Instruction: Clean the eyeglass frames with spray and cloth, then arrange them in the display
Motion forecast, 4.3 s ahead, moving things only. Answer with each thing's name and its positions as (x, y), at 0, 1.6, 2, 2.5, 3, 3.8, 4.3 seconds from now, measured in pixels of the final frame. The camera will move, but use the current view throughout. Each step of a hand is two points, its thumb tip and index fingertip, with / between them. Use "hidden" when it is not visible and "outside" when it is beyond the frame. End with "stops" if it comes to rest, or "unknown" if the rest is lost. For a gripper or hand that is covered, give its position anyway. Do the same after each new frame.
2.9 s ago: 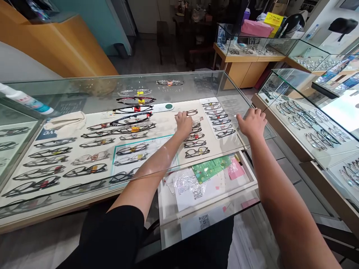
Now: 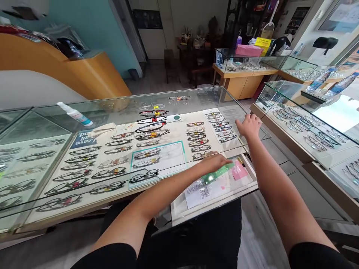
thin metal eyeglasses with red tag: (179, 98) hidden (196, 126) (202, 175) (198, 132) (195, 122) (194, 123)

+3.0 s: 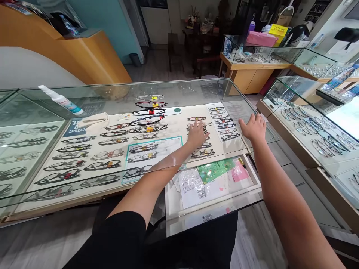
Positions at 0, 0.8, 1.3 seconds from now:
thin metal eyeglasses with red tag: (199, 129) (196, 117) (195, 119)
left hand: (209, 133)/(204, 126) (204, 116)/(201, 117) (209, 128)/(211, 129)

